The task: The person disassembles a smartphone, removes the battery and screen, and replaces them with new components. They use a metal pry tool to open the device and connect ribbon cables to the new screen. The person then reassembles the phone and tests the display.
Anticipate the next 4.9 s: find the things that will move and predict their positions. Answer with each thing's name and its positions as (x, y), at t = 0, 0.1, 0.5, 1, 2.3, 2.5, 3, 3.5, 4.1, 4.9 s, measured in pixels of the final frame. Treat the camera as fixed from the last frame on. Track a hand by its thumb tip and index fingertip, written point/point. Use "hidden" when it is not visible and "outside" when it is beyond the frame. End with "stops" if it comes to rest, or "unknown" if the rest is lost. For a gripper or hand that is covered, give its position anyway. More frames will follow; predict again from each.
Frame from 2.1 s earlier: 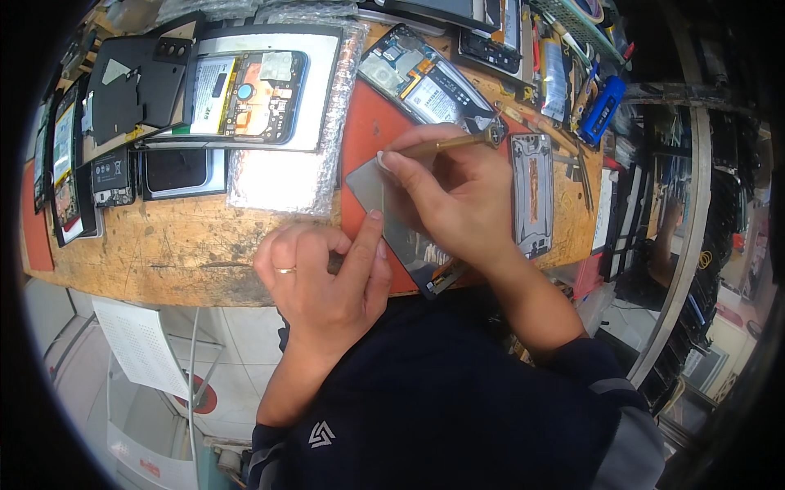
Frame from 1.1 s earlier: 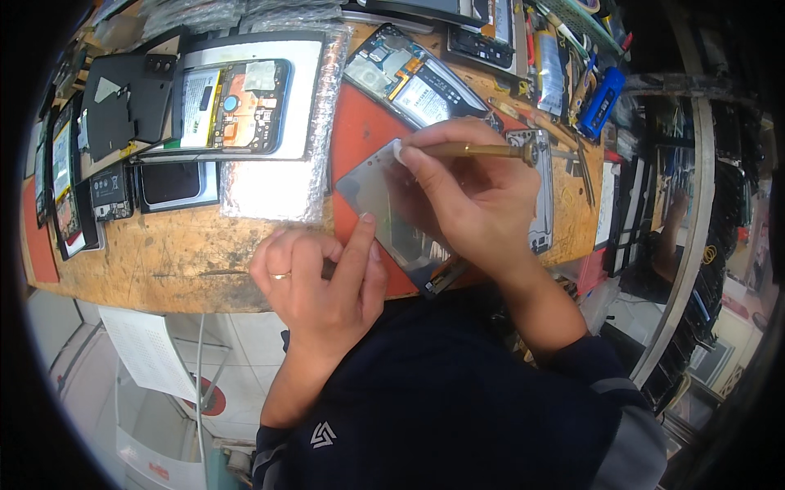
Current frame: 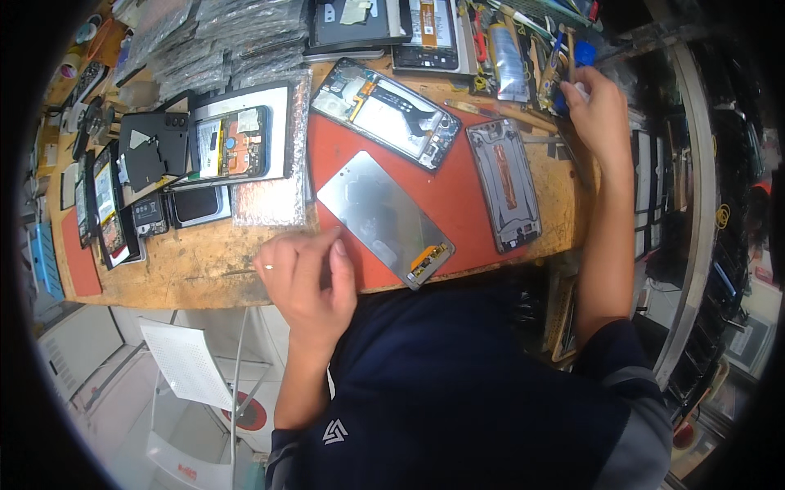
white cleaning wipe: (579, 91) (571, 74) (557, 87) stops
display panel with orange flex cable: (384, 219) (384, 219) (377, 217) (386, 233) (431, 16) stops
phone midframe with copper strip: (504, 184) (504, 184) (504, 184) (504, 184) (504, 184) (502, 186) (459, 167) (424, 172) (413, 172) (403, 203)
left hand: (335, 245)/(333, 232) (321, 247)/(321, 239) (322, 272)/(322, 282) (327, 274)/(328, 280) (331, 262)/(330, 271) (373, 236)/(374, 236) (435, 225)/(437, 211) (413, 235)/(416, 221) (416, 248)/(417, 228) (359, 206)/(357, 230)
right hand: (566, 79)/(578, 69) (568, 80)/(585, 65) (408, 284)/(431, 214) (421, 282)/(441, 205) (500, 192)/(534, 150) (483, 245)/(534, 189) (506, 248)/(506, 204) (492, 238)/(481, 226) (491, 238)/(478, 221) (486, 248)/(472, 233)

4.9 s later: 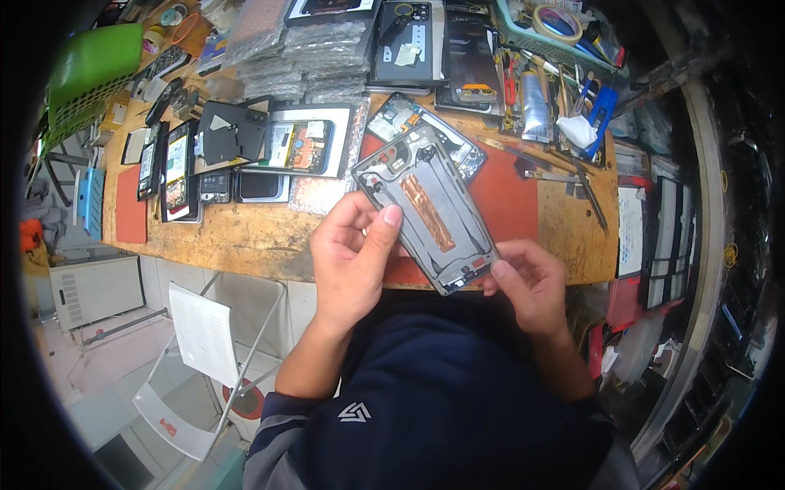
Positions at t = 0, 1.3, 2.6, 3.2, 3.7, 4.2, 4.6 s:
phone midframe with copper strip: (426, 211) (444, 219) (433, 233) (435, 237) (446, 236) (453, 243) (454, 243)
left hand: (390, 206)/(386, 226) (402, 214)/(398, 183) (360, 186)/(384, 163) (394, 216)/(386, 170) (405, 226)/(392, 169) (388, 249)/(371, 176) (399, 254)/(376, 175)
right hand: (495, 265)/(485, 251) (518, 248)/(445, 238) (482, 240)/(447, 226) (482, 244)/(450, 228) (498, 243)/(464, 222) (524, 277)/(519, 236) (511, 278)/(511, 237)

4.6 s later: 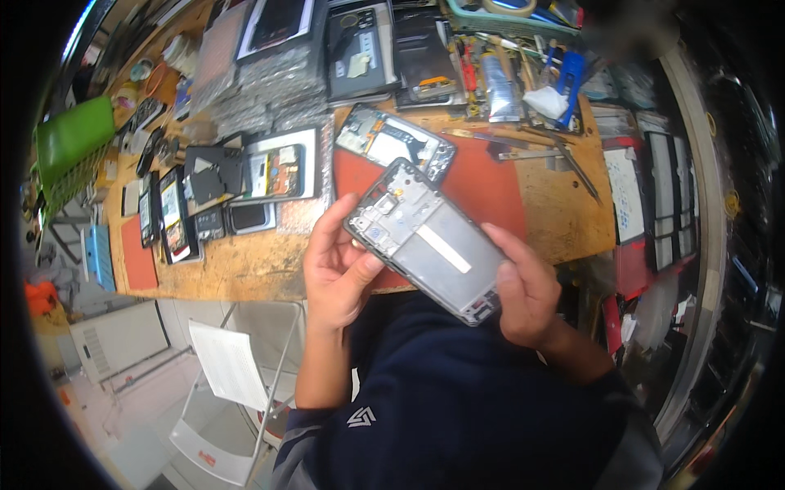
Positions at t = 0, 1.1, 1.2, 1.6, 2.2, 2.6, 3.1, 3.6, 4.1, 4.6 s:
phone midframe with copper strip: (429, 241) (463, 270) stops
phone screen assembly with gray metal back: hidden hidden hidden hidden hidden hidden hidden (596, 171) (502, 187) (765, 211)
left hand: (380, 260)/(346, 188) (715, 121)/(724, 113) (751, 132)/(757, 116) unknown
right hand: (497, 266)/(489, 225) (529, 206)/(534, 202) (527, 206)/(532, 201) (519, 207)/(523, 198) (525, 209)/(528, 203) (524, 207)/(527, 200) (529, 207)/(533, 198) (646, 219)/(634, 144) (562, 205)/(534, 158) (521, 179)/(518, 176)

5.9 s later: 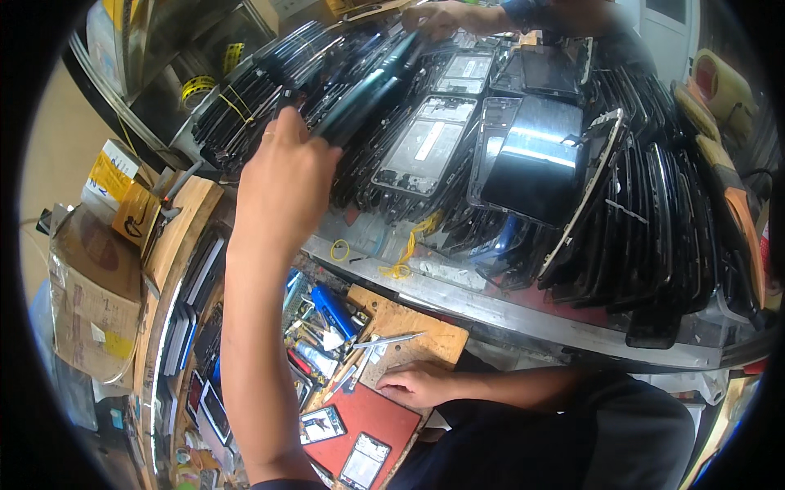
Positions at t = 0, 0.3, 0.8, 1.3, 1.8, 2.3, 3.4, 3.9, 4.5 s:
phone screen assembly with gray metal back: hidden (350, 89) (305, 184) (355, 407) (383, 396) (389, 427) (372, 430) (371, 442) (379, 399)
bunch of dark phone frames: (364, 89) (366, 133) hidden hidden hidden hidden hidden hidden hidden
left hand: (333, 152)/(320, 144) (302, 103)/(302, 110) (235, 251)/(263, 253) (375, 456)/(346, 441) (377, 480)/(340, 467) (387, 457)/(377, 445) (396, 447)/(345, 440) (382, 450)/(349, 443) (371, 473)/(332, 462)
right hand: (385, 392)/(379, 388) (386, 388)/(380, 384) (387, 367)/(374, 359) (365, 374)/(351, 357) (389, 367)/(378, 352) (380, 393)/(373, 387) (376, 416)/(356, 427) (403, 439)/(364, 446) (382, 400)/(371, 385)

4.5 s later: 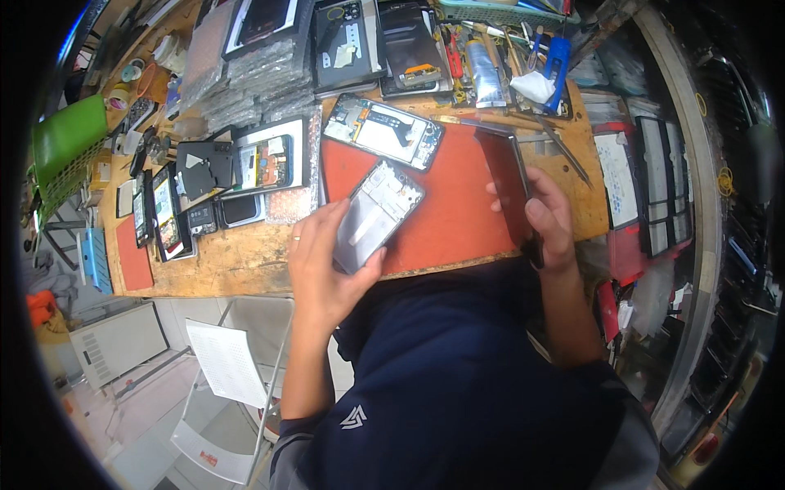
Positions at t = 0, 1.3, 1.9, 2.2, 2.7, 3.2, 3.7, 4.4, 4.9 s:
phone midframe with copper strip: (374, 217) (348, 203) (342, 224) stops
phone screen assembly with gray metal back: (510, 194) (479, 187) (467, 200) (485, 200) (469, 222) (466, 229) (471, 245) (483, 248) (488, 251)
long dark metal tool: (565, 153) (565, 153) (565, 153) (565, 153) (549, 134) (534, 117) (538, 123) (529, 116) (529, 116)
wooden-handled blade tool: (510, 121) (510, 121) (510, 121) (510, 121) (510, 121) (510, 121) (510, 121) (508, 130) (522, 146)
left hand: (371, 253)/(342, 201) (359, 235)/(341, 188) (417, 240)/(417, 209) (458, 231)/(455, 200) (435, 227)/(452, 200) (434, 245)/(454, 228) (445, 229)/(452, 217) (458, 233)/(465, 219) (456, 240)/(474, 219)
right hand: (533, 205)/(504, 169) (488, 222)/(484, 178) (455, 244)/(473, 195) (458, 245)/(498, 193) (541, 167)/(545, 154) (550, 134)/(548, 122) (552, 157)/(556, 136) (537, 157)/(546, 137) (509, 219)/(503, 211)

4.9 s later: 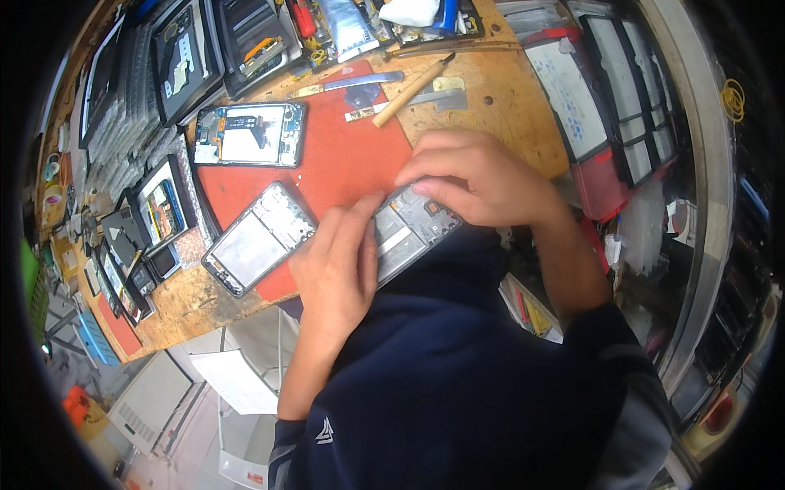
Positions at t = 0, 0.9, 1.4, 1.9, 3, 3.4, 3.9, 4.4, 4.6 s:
phone screen assembly with gray metal back: (405, 233) (303, 213) (298, 195) (277, 201) (343, 198) (276, 165) (314, 177) (350, 190) (344, 190)
left hand: (366, 228)/(377, 199) (301, 188)/(330, 170) (303, 174)/(304, 158) (272, 181)/(291, 166) (311, 179)/(292, 130) (267, 196)/(207, 134) (299, 215)/(257, 184) (320, 216)/(293, 200) (319, 216)/(295, 200)
right hand: (423, 187)/(414, 179) (367, 250)/(349, 146) (359, 227)/(350, 188) (353, 239)/(343, 188) (390, 237)/(356, 195) (389, 214)/(381, 184) (379, 185)/(379, 175) (381, 182)/(384, 172) (385, 183)/(387, 173)

